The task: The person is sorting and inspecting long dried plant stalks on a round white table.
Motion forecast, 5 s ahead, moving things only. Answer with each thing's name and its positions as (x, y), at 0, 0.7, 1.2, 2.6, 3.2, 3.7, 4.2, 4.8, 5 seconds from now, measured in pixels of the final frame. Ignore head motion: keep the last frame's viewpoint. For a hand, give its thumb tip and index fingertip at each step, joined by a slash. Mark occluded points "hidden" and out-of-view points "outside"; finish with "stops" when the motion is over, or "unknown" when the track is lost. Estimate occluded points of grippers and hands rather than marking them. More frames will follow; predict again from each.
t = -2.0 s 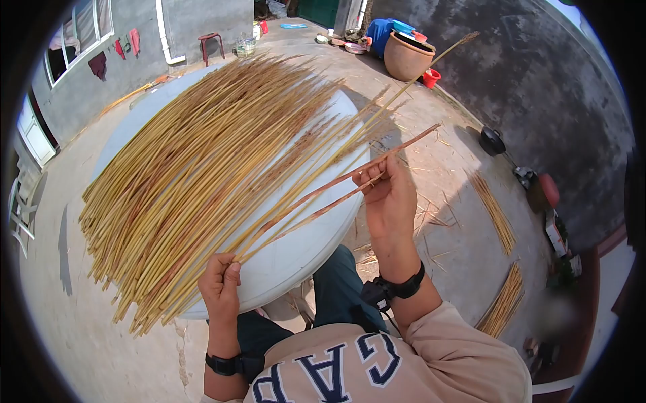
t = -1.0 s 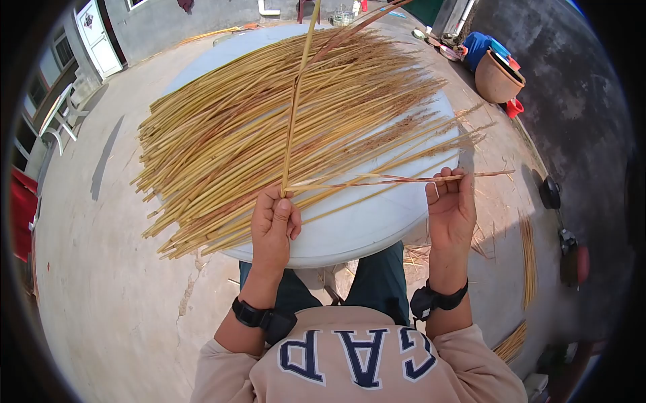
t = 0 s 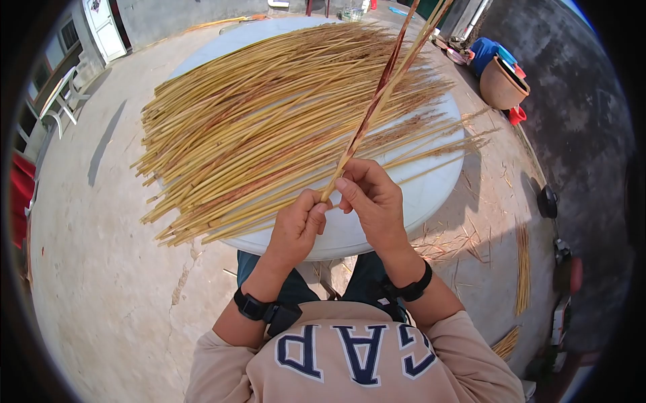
long yellow dried stalk: (382, 101) (389, 123) (423, 123) (432, 130) (444, 137) (410, 116) (427, 122) (436, 143) (439, 145)
tan husk strip: (392, 86) (468, 152) (412, 101) (408, 148) (406, 159) hidden hidden hidden hidden
reddish-brown leaf sheath: (388, 73) (423, 102) (457, 112) (456, 137) (478, 146) (425, 97) (440, 108) (464, 143) (464, 148)
left hand: (324, 204)/(326, 209) (330, 209)/(328, 204) (333, 207)/(329, 208) (337, 212)/(331, 206) (331, 209)/(326, 214) (324, 202)/(321, 217) (332, 208)/(328, 213) stops
right hand: (340, 181)/(342, 175) (344, 198)/(345, 192) (356, 196)/(355, 199) (342, 204)/(338, 197) (349, 202)/(346, 193) (491, 156)/(481, 152) (343, 204)/(341, 205) stops

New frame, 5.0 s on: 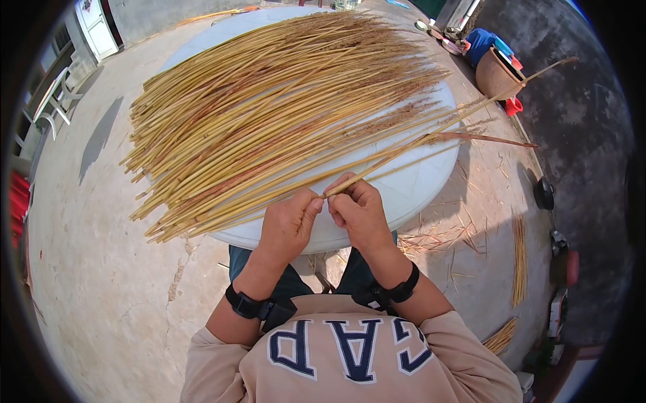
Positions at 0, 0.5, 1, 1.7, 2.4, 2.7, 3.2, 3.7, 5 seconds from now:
long yellow dried stalk: (432, 132) (418, 108) (399, 99) (393, 110) (403, 110) (398, 108) (425, 125) (435, 123) (342, 103)
reddish-brown leaf sheath: (459, 136) (433, 95) (401, 81) (383, 77) (412, 136) (408, 135) (419, 147) (418, 145) (464, 253)
left hand: (322, 201)/(317, 206) (312, 194)/(312, 210) (307, 191)/(309, 210) (310, 192)/(311, 209) (307, 189)/(309, 208) (308, 190)/(310, 209) (314, 197)/(314, 214) (321, 201)/(320, 200) (303, 186)/(306, 194)
right hand: (331, 197)/(327, 192) (344, 201)/(339, 198) (542, 178)/(533, 158) (362, 177)/(355, 182) (562, 196)/(558, 185) (517, 174)/(501, 163) (362, 171)/(350, 172) (358, 177)/(347, 174) (403, 193)/(404, 187)

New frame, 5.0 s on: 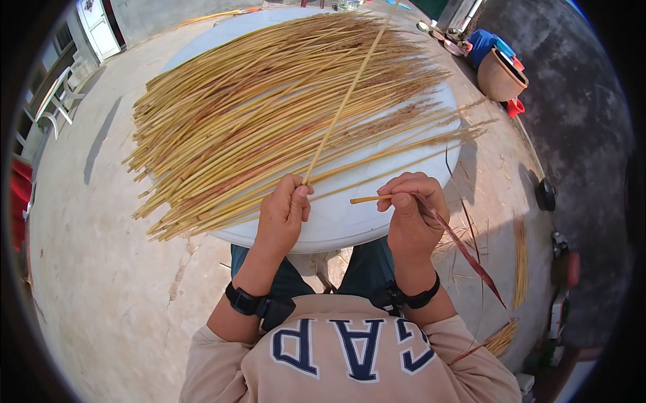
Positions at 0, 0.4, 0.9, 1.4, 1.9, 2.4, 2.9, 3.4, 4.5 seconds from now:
long yellow dried stalk: (343, 104) (392, 104) (422, 117) (418, 114) (423, 105) (430, 116) (424, 125) (405, 126) (428, 139)
reddish-brown leaf sheath: (464, 252) (533, 225) hidden hidden hidden hidden hidden hidden hidden
left hand: (305, 186)/(308, 194) (311, 193)/(316, 197) (319, 196)/(320, 199) (319, 196)/(318, 200) (317, 197)/(317, 207) (323, 201)/(322, 205) (329, 203)/(324, 202) (329, 205)/(325, 206) (331, 209)/(329, 202)
right hand: (404, 192)/(404, 186) (524, 166)/(511, 149) (339, 181)/(333, 177) (333, 189)/(329, 189) (457, 144)/(438, 144) (394, 145)/(376, 146) (367, 168)/(353, 166) (366, 165)/(352, 173) (363, 181)/(354, 179)

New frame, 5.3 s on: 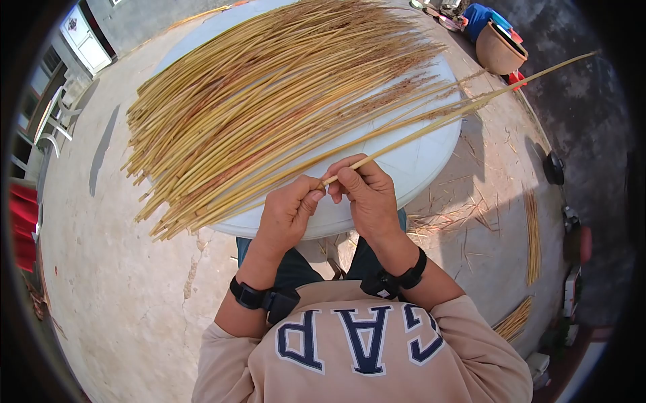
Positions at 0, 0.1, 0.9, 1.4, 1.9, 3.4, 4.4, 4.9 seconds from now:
long yellow dried stalk: (439, 123) (427, 117) (419, 111) (411, 95) (345, 129) (305, 166) (326, 155) (330, 155)
left hand: (319, 191)/(320, 191) (320, 194)/(321, 193) (341, 241)/(341, 225) (317, 202)/(315, 174) (239, 205)/(240, 186) (189, 219)/(187, 212) (198, 189)/(199, 178) (222, 179)/(221, 170)
right hand: (343, 168)/(335, 170) (343, 168)/(335, 172) (389, 143)/(375, 155) (321, 200)/(314, 206) (329, 202)/(325, 208) (355, 158)/(350, 146) stops

